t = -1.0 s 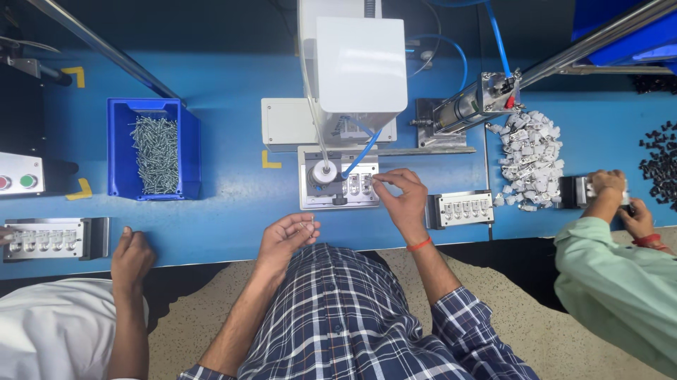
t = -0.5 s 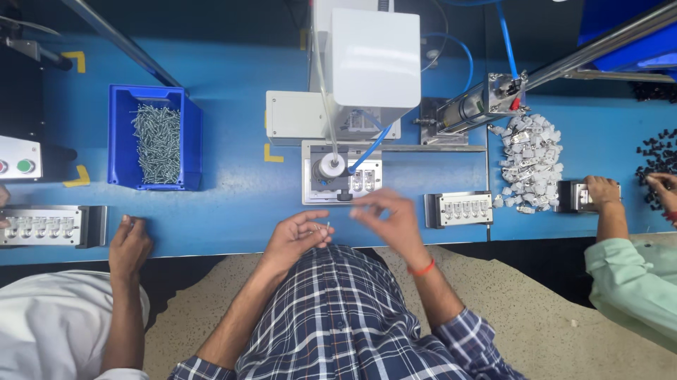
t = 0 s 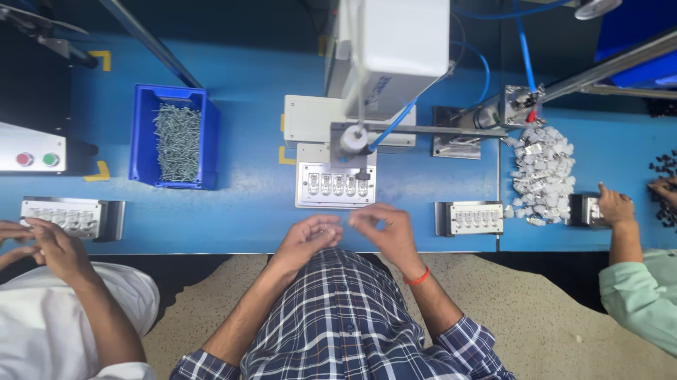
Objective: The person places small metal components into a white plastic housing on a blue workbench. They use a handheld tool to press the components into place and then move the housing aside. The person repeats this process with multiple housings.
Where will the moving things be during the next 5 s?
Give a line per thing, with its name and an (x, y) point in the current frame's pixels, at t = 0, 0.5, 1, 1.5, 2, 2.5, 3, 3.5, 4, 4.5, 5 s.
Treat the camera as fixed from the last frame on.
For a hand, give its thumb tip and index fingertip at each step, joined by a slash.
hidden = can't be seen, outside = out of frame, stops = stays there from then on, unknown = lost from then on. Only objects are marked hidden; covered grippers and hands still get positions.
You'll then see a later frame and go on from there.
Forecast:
small metal screw: (351, 220) (318, 180) (315, 178) (315, 179) (318, 178) (304, 179) hidden hidden hidden hidden hidden
small metal screw: hidden hidden hidden hidden hidden (293, 198) (307, 179) (292, 183) (291, 185) (287, 176) (284, 181)
few small metal screws: (329, 230) (292, 222) (282, 220) (283, 218) (284, 217) (285, 215) (275, 212) (273, 219) (274, 221) (265, 224) (268, 225)
left hand: (333, 233)/(339, 220) (293, 223)/(296, 214) (283, 218)/(290, 213) (285, 218)/(292, 213) (286, 218)/(292, 211) (286, 219)/(293, 208) (276, 207)/(284, 199) (273, 213)/(280, 206) (271, 209)/(289, 201) (263, 224)/(279, 204) (275, 231)/(278, 196)
right hand: (352, 223)/(349, 215) (320, 183)/(320, 179) (320, 180)/(319, 174) (321, 180)/(322, 174) (322, 182)/(322, 175) (298, 204)/(297, 188) (312, 186)/(313, 178) (296, 191)/(297, 181) (296, 190)/(296, 184) (292, 181)/(295, 175) (272, 230)/(270, 219)

